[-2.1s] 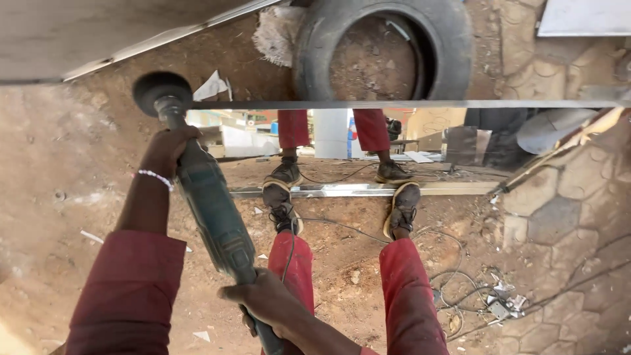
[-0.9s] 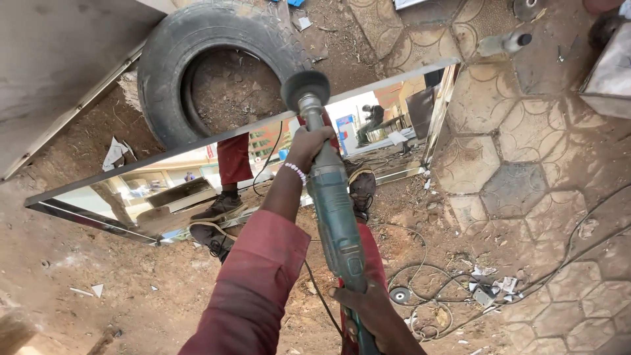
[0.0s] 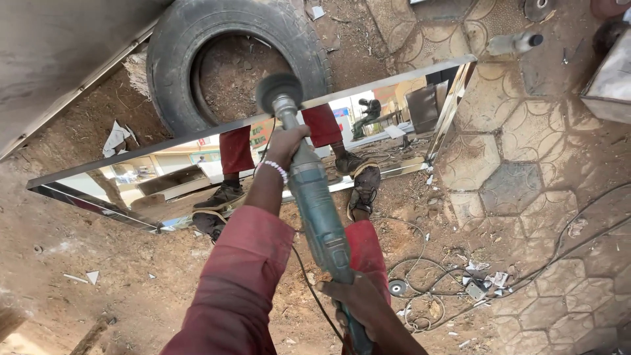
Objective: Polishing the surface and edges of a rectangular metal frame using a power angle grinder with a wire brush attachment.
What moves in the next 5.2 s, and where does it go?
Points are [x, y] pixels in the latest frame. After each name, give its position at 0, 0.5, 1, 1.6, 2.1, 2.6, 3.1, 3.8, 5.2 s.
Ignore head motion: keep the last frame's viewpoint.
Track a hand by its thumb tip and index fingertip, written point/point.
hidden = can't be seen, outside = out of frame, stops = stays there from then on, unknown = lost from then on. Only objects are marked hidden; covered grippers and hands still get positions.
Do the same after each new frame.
teal grinder with round brush wheel: [312, 190] [305, 194] [317, 194] [302, 199] [349, 188] [255, 212] [352, 187] [392, 172] [397, 177]
left hand: [310, 134]/[297, 131] [302, 134]/[288, 133] [317, 131]/[305, 129] [298, 135]/[286, 134] [344, 126]/[331, 122] [252, 149]/[242, 151] [350, 123]/[334, 121] [389, 111]/[371, 109] [395, 114]/[379, 112]
right hand: [319, 286]/[329, 285] [314, 285]/[328, 286] [322, 283]/[336, 288] [308, 289]/[321, 293] [348, 278]/[356, 279] [263, 303]/[281, 305] [351, 277]/[360, 281] [403, 262]/[412, 265] [411, 286]/[419, 279]

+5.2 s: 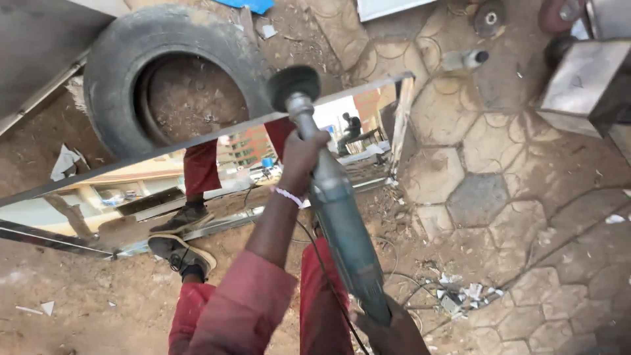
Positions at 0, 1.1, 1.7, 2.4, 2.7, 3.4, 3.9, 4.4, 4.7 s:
teal grinder with round brush wheel: [338, 205] [377, 191] [232, 253] [205, 284] [196, 285] [202, 274] [211, 265] [206, 262] [197, 257]
small green polishing compound block: hidden hidden hidden hidden [183, 226] [183, 144] [206, 137] [261, 118] [225, 134]
left hand: [330, 141]/[319, 138] [372, 122]/[358, 124] [203, 194]/[200, 195] [186, 246]/[187, 238] [176, 245]/[177, 237] [159, 261]/[181, 253] [182, 248]/[187, 241] [175, 244]/[177, 239] [151, 258]/[174, 247]
right hand: [354, 321]/[366, 311] [390, 295]/[405, 303] [286, 331]/[294, 310] [174, 235]/[168, 231] [179, 222]/[183, 214] [185, 146]/[182, 135] [203, 142]/[202, 134] [259, 126]/[253, 114] [234, 136]/[227, 130]

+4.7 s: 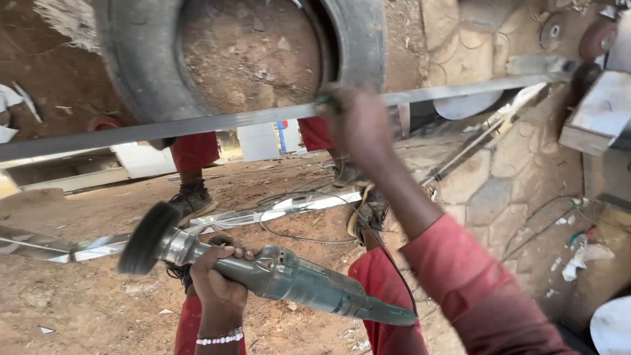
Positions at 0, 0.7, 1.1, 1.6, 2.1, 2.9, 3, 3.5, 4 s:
teal grinder with round brush wheel: [280, 275] [283, 267] [284, 265] [270, 262] [273, 258] [280, 260] stops
small green polishing compound block: [324, 101] [448, 82] [471, 82] [552, 60] [556, 65] [531, 68] [507, 77] [499, 73] [417, 92]
left hand: [214, 280]/[234, 259] [224, 260]/[230, 244] [226, 243]/[225, 240] [211, 243]/[210, 237] [226, 232]/[225, 227] [222, 241]/[222, 239] [225, 238]/[228, 240] [227, 242]/[227, 234] [224, 241]/[221, 232]
right hand: [340, 105]/[328, 95] [454, 90]/[453, 78] [485, 87]/[479, 70] [546, 61]/[546, 56] [552, 62]/[552, 55] [528, 69]/[521, 64] [514, 76]/[506, 69] [489, 74]/[487, 64] [435, 89]/[420, 83]

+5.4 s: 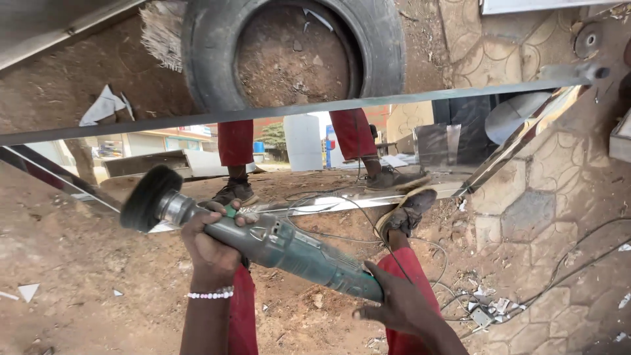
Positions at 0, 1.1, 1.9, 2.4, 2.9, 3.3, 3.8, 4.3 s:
teal grinder with round brush wheel: [276, 244] [343, 223] [358, 217] [365, 220] [311, 227] [451, 206] [443, 203] [435, 202]
left hand: [219, 217]/[220, 215] [346, 144]/[331, 140] [362, 140]/[350, 140] [364, 135]/[352, 135] [307, 144]/[288, 142] [449, 124]/[424, 119] [425, 124]/[403, 127] [414, 125]/[393, 126]
right hand: [352, 310]/[365, 254] outside outside outside outside [458, 331]/[468, 338] [500, 334]/[496, 334] [498, 336]/[489, 332]

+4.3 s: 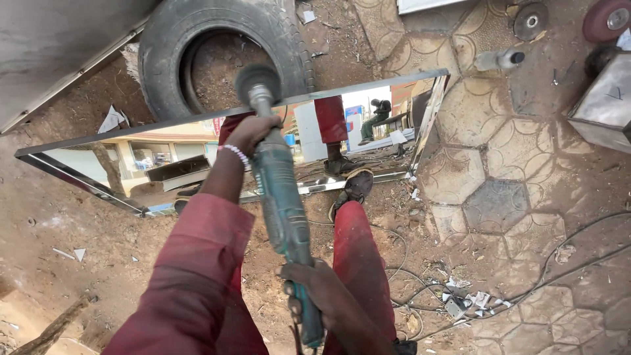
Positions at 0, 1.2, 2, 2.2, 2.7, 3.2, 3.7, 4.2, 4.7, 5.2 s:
teal grinder with round brush wheel: [278, 182] [332, 175] [384, 166] [425, 160] [466, 157] [470, 159] [452, 164] [470, 165] [399, 176] [392, 178]
left hand: [285, 125]/[278, 126] [339, 118]/[333, 118] [389, 105]/[371, 105] [433, 102]/[423, 101] [478, 96]/[461, 96] [476, 99]/[465, 100] [451, 103]/[439, 101] [465, 100]/[456, 99] [392, 115]/[379, 112] [387, 118]/[379, 115]
right hand: [278, 271]/[285, 271] [330, 261]/[334, 265] [382, 253]/[388, 262] [421, 242]/[425, 250] [459, 243]/[459, 250] [475, 253]/[480, 258] [472, 264]/[482, 267] [481, 262]/[487, 268] [419, 274]/[433, 277] [402, 277]/[414, 281]

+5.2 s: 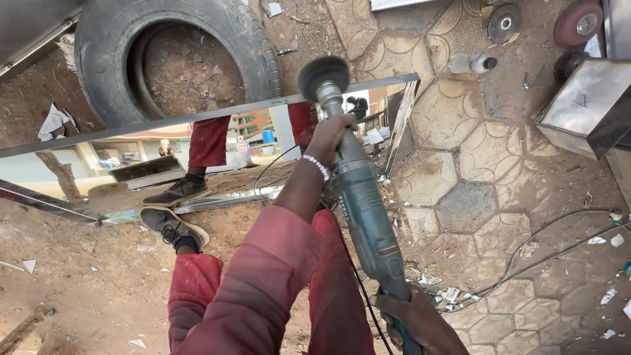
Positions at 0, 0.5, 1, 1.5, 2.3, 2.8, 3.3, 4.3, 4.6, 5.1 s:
teal grinder with round brush wheel: [360, 195] [277, 203] [343, 193] [347, 187] [399, 180] [419, 179] [391, 178] [334, 193] [268, 205] [273, 206]
left hand: [355, 130]/[347, 126] [271, 143]/[264, 137] [349, 127]/[342, 126] [351, 120]/[340, 119] [404, 112]/[393, 107] [426, 113]/[416, 108] [399, 114]/[388, 112] [337, 129]/[327, 124] [271, 141]/[266, 138] [282, 139]/[281, 136]
right hand: [369, 299]/[382, 303] [301, 309]/[312, 310] [336, 299]/[348, 302] [348, 291]/[359, 295] [401, 275]/[409, 282] [412, 275]/[417, 279] [393, 280]/[398, 286] [334, 301]/[341, 306] [271, 315]/[284, 318] [253, 316]/[268, 312]

